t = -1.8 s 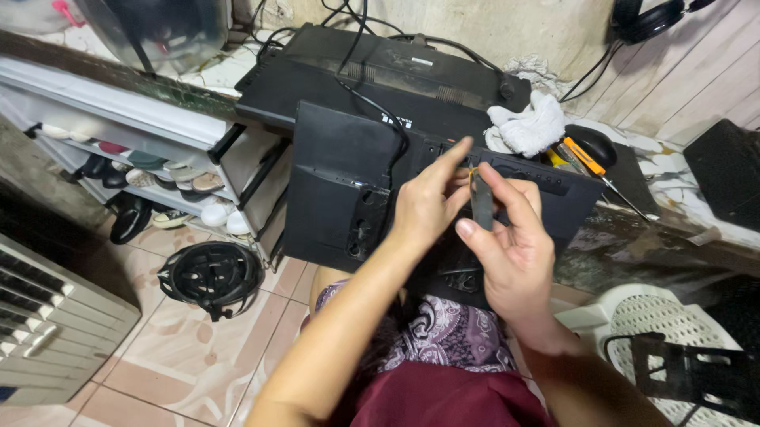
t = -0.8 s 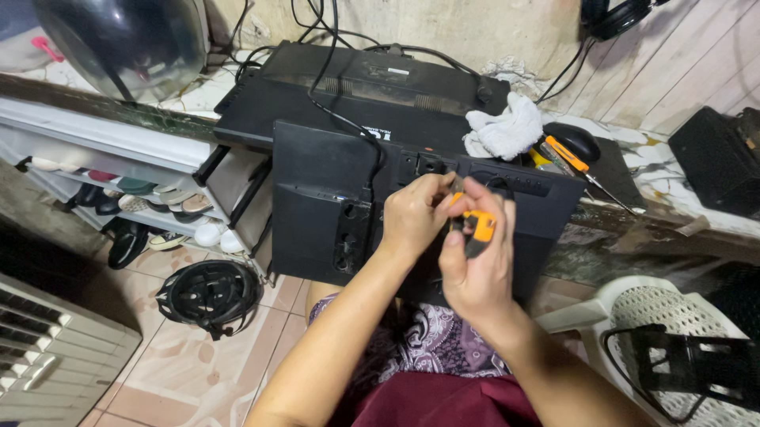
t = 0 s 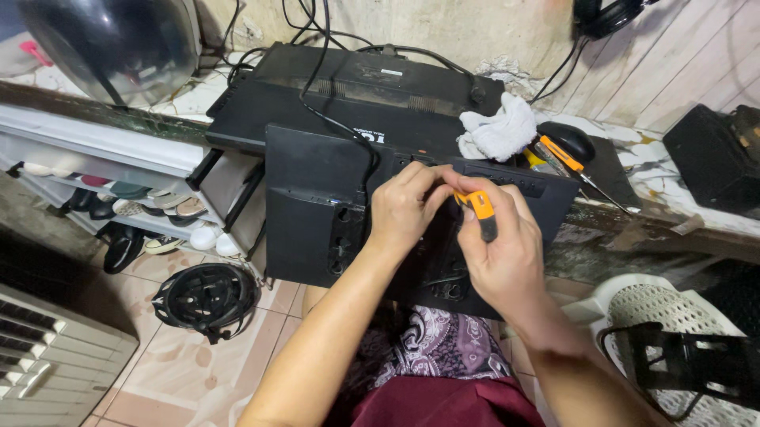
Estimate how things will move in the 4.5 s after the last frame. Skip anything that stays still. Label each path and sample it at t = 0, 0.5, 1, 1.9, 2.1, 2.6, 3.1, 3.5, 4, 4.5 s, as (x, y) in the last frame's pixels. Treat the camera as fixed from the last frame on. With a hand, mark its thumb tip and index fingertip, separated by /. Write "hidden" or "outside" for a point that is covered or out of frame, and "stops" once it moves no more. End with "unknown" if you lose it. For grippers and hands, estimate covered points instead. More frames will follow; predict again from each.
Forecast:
orange and black handled mini saw: (479, 208) (472, 232) (479, 219) (479, 215) (495, 214) (488, 224) (484, 207) (440, 211) (464, 225) (449, 205)
left hand: (453, 185)/(449, 169) (446, 184)/(441, 175) (451, 184)/(444, 174) (454, 190)/(441, 182) (454, 192)/(433, 162) (451, 197)/(446, 173) (449, 181)/(452, 171) (441, 190)/(444, 178) (443, 188)/(442, 179) (437, 184)/(435, 174)
right hand: (470, 209)/(469, 176) (481, 219)/(459, 205) (435, 237)/(496, 216) (459, 195)/(456, 168) (466, 197)/(489, 152) (449, 201)/(479, 195) (431, 219)/(498, 162) (427, 237)/(466, 243) (431, 221)/(467, 199) (426, 218)/(417, 186)

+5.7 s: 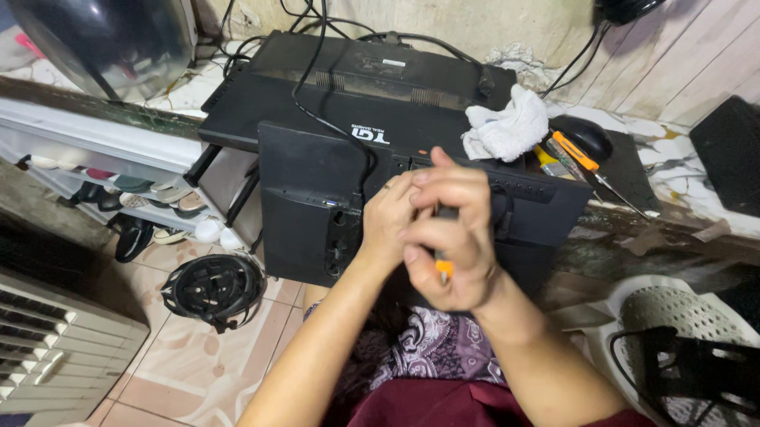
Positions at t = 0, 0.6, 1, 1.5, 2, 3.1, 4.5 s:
orange and black handled mini saw: (444, 263) (441, 250) (423, 249) (429, 277) (458, 272) (465, 252) (443, 256)
right hand: (410, 244)/(414, 231) (426, 272)/(469, 260) (393, 258)/(412, 219) (393, 266)/(435, 264) (423, 269)/(456, 253) (418, 299)/(478, 258) (395, 261)/(456, 225)

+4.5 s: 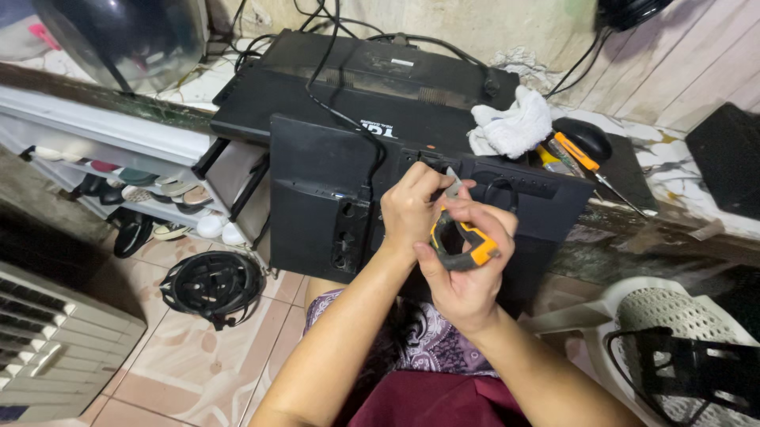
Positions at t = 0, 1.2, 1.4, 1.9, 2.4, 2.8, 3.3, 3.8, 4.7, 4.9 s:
orange and black handled mini saw: (457, 238) (475, 226) (474, 227) (464, 231) (470, 243) (459, 256) (457, 251) (470, 255) (486, 231) (469, 237)
left hand: (461, 188)/(445, 185) (461, 180)/(447, 186) (462, 186)/(450, 181) (453, 184)/(451, 176) (463, 185)/(450, 182) (449, 184)/(440, 172) (448, 185)/(445, 169) (445, 190)/(437, 181) (452, 186)/(455, 180) (447, 191)/(449, 183)
right hand: (410, 245)/(472, 208) (448, 255)/(458, 251) (472, 254)/(457, 256) (456, 247)/(501, 233) (451, 244)/(473, 200) (463, 239)/(452, 237) (454, 235)/(452, 230) (471, 224)/(461, 232) (526, 260)/(520, 212) (516, 223)/(484, 203)

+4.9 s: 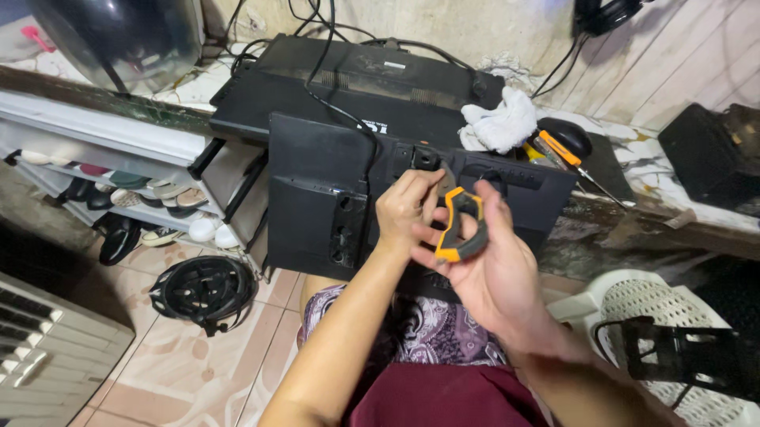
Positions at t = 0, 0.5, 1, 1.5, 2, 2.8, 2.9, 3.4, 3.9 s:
orange and black handled mini saw: (458, 222) (458, 216) (455, 232) (432, 209) (450, 218) (426, 217) (430, 218) (437, 223) (437, 222)
right hand: (501, 206)/(471, 191) (487, 173)/(455, 183) (458, 193)/(464, 191) (454, 183)/(450, 183) (461, 185)/(453, 187) (442, 180)/(435, 181) (446, 182)/(438, 184) stops

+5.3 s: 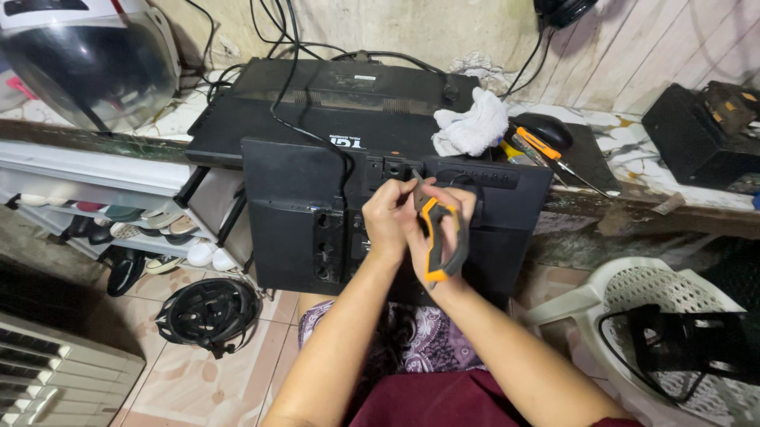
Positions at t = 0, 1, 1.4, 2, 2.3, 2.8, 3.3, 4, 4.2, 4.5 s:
orange and black handled mini saw: (438, 231) (441, 233) (455, 211) (435, 248) (455, 233) (453, 223) (453, 234) (445, 206) (425, 215) (432, 223)
left hand: (417, 187)/(410, 188) (404, 180)/(389, 155) (403, 180)/(392, 155) (403, 181)/(388, 154) (406, 181)/(387, 158) (406, 181)/(388, 151) (419, 187)/(420, 176) (415, 178)/(410, 174) (415, 181)/(402, 183) (413, 176)/(405, 181)
right hand: (403, 210)/(424, 189) (427, 216)/(415, 198) (417, 188)/(427, 186) (416, 207)/(412, 195) (427, 193)/(432, 182) (441, 212)/(426, 187) (403, 205)/(429, 184) (430, 192)/(418, 177) (416, 195)/(419, 180) (406, 188)/(418, 182)

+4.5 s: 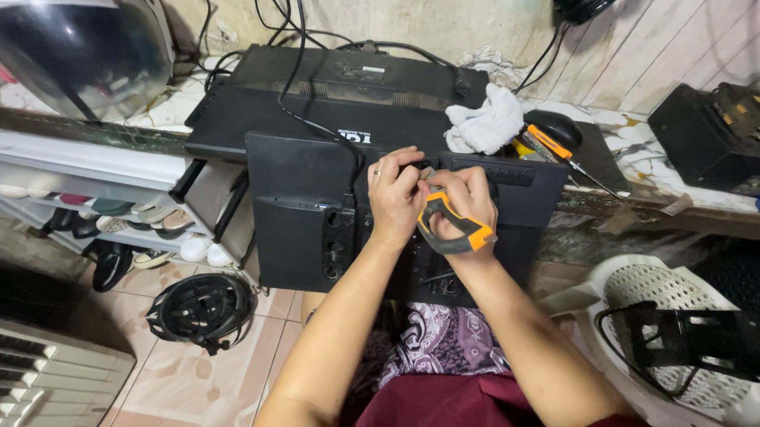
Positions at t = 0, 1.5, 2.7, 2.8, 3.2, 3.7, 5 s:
orange and black handled mini saw: (449, 222) (481, 243) (518, 198) (514, 212) (482, 240) (473, 196) (465, 224)
left hand: (427, 173)/(419, 178) (420, 183)/(404, 144) (425, 177)/(412, 151) (425, 179)/(411, 153) (419, 178)/(409, 159) (419, 174)/(409, 155) (389, 157)/(382, 133)
right hand: (423, 185)/(435, 179) (439, 191)/(437, 176) (459, 180)/(468, 180) (456, 184)/(469, 185) (439, 190)/(452, 188) (435, 176)/(443, 178) (438, 185)/(437, 174)

